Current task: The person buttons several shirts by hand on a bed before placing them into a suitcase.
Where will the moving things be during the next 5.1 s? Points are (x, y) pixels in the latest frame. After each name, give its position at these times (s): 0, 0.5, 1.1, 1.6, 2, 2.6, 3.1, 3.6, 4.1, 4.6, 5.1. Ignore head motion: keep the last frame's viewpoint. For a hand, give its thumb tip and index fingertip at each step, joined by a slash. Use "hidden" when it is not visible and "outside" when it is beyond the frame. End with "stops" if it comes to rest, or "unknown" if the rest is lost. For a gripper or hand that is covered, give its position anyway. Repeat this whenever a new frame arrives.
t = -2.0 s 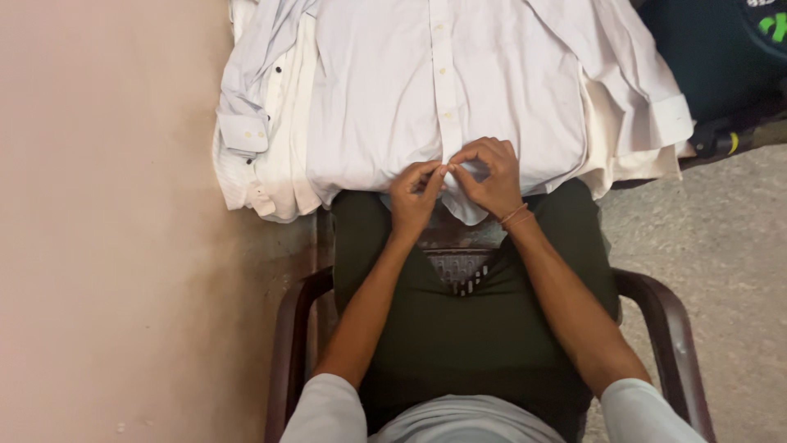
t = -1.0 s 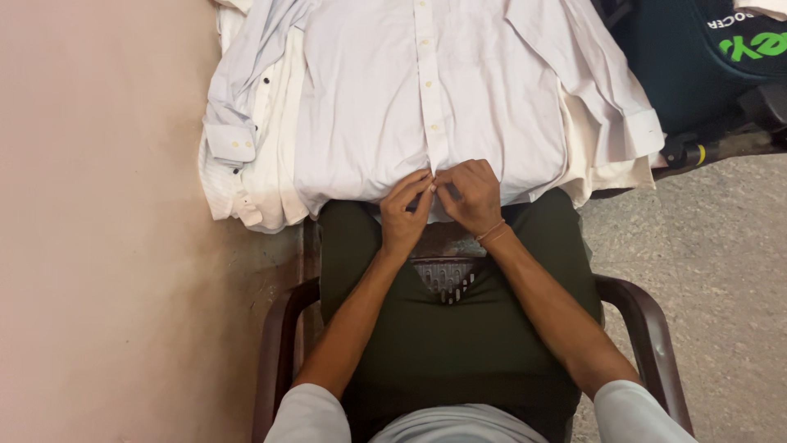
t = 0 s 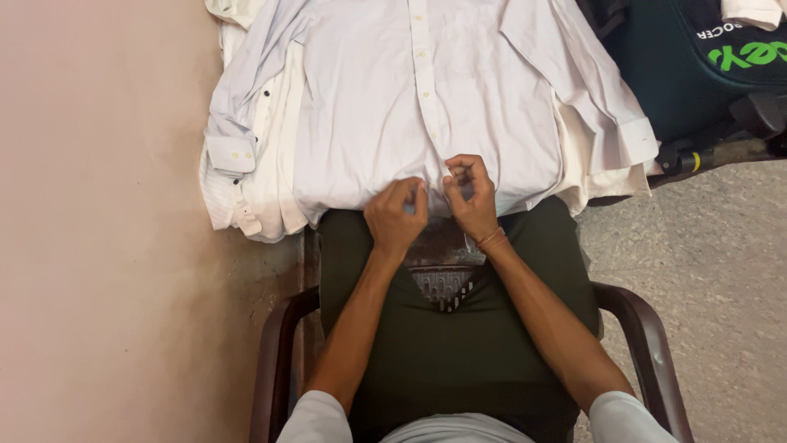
pale lavender button-up shirt: (424, 79) (427, 81) (427, 86) (426, 82) (427, 83) (427, 84) (427, 82) (429, 84) (428, 90) (431, 93) (426, 97)
left hand: (421, 184)/(420, 182) (434, 129)/(425, 130) (428, 144)/(425, 134) (428, 143)/(425, 133) (428, 142)/(424, 132) (428, 143)/(424, 133) (427, 145)/(424, 133) (427, 146)/(428, 138) (432, 136)/(427, 129) (432, 103)/(427, 118) (425, 111)/(425, 116)
right hand: (445, 177)/(449, 165) (437, 187)/(441, 174) (433, 148)/(439, 145) (428, 147)/(439, 147) (432, 152)/(436, 147) (431, 151)/(438, 147) (429, 148)/(437, 146) (432, 147)/(438, 144) (430, 148)/(437, 142) (430, 154)/(438, 147) (433, 112)/(437, 111)

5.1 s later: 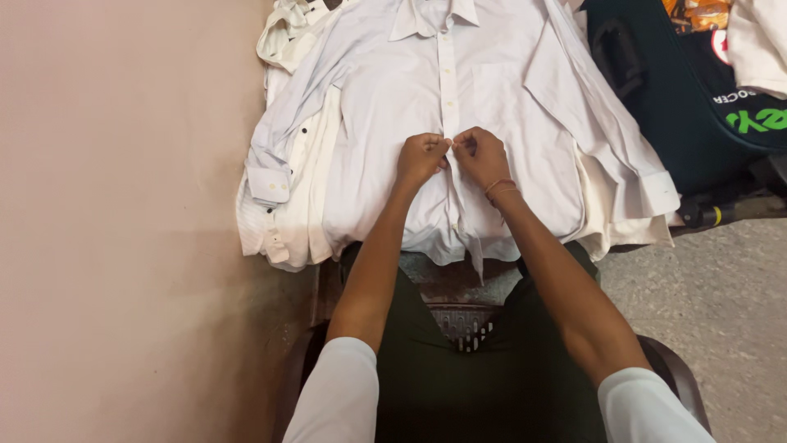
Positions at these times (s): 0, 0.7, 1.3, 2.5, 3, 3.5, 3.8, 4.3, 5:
left hand: (449, 141)/(448, 145) (448, 137)/(449, 139) (447, 143)/(445, 139) (450, 105)/(445, 111) (445, 100)/(437, 104) (442, 102)/(439, 105) stops
right hand: (457, 143)/(460, 142) (453, 138)/(460, 143) (451, 142)/(454, 140) (462, 138)/(462, 135) (449, 140)/(448, 140) (447, 106)/(449, 104) (444, 104)/(450, 106) (446, 103)/(454, 106) (450, 100)/(453, 98)

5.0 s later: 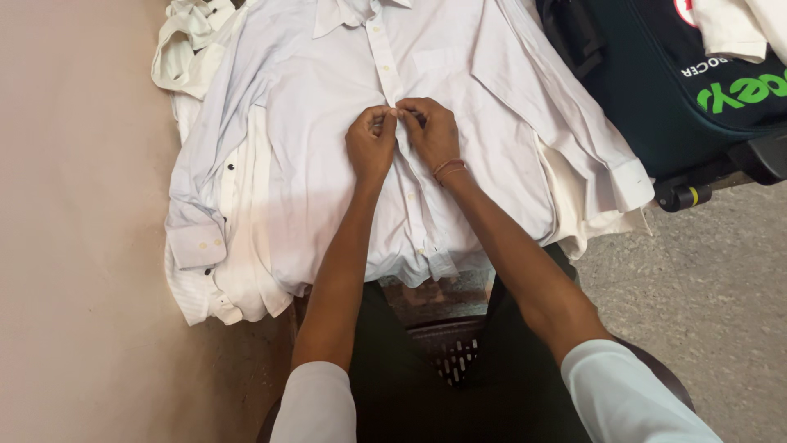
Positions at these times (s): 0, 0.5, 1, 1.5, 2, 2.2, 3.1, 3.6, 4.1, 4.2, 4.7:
left hand: (394, 110)/(393, 111) (390, 107)/(391, 107) (391, 108)/(390, 104) (391, 113)/(390, 105) (390, 117)/(392, 106) (391, 115)/(388, 103) (393, 71)/(381, 59) (385, 73)/(380, 57) (381, 67)/(375, 53) stops
right hand: (398, 111)/(401, 106) (392, 127)/(390, 104) (405, 120)/(402, 105) (410, 111)/(406, 102) (406, 110)/(406, 104) (405, 110)/(404, 104) (398, 114)/(396, 112) (395, 104)/(394, 108) (382, 66)/(387, 61) (383, 67)/(389, 62) (385, 72)/(391, 68)

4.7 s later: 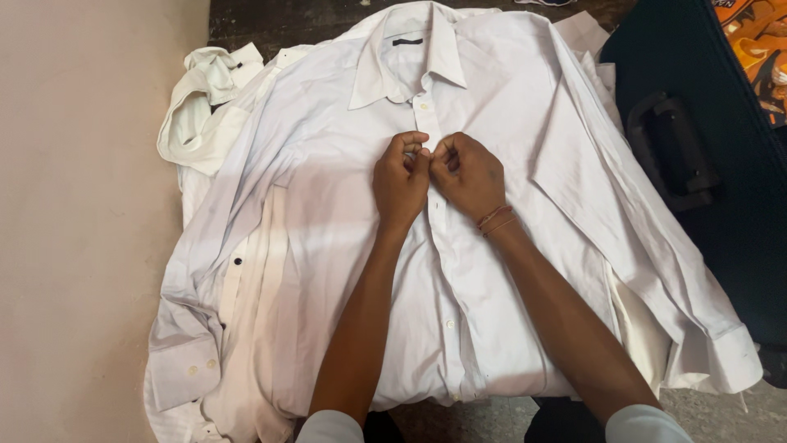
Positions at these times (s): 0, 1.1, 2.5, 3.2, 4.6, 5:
left hand: (425, 151)/(424, 139) (423, 149)/(420, 140) (418, 145)/(421, 135) (426, 142)/(422, 123) (426, 99)/(420, 99) (425, 98)/(419, 97)
right hand: (433, 159)/(440, 155) (428, 156)/(431, 149) (426, 168)/(437, 140) (434, 158)/(433, 145) (433, 150)/(432, 148) (435, 140)/(437, 143)

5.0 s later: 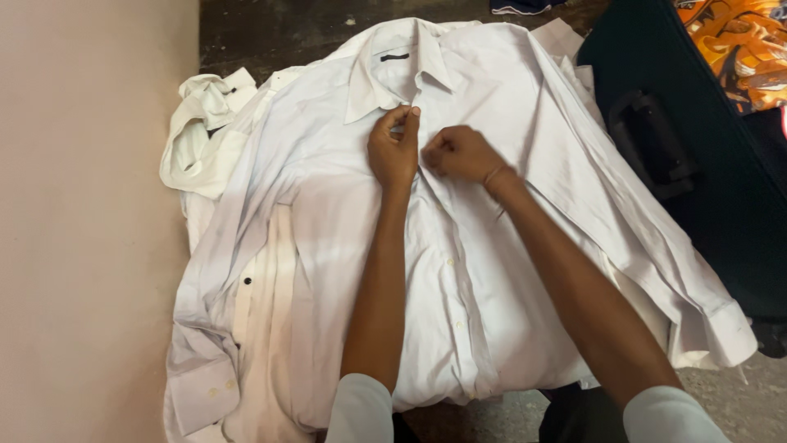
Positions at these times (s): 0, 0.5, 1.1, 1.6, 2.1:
right hand: (429, 149)/(431, 152) (417, 117)/(420, 119) (415, 112)/(420, 115) (404, 129)/(418, 113) (434, 107)/(444, 97)

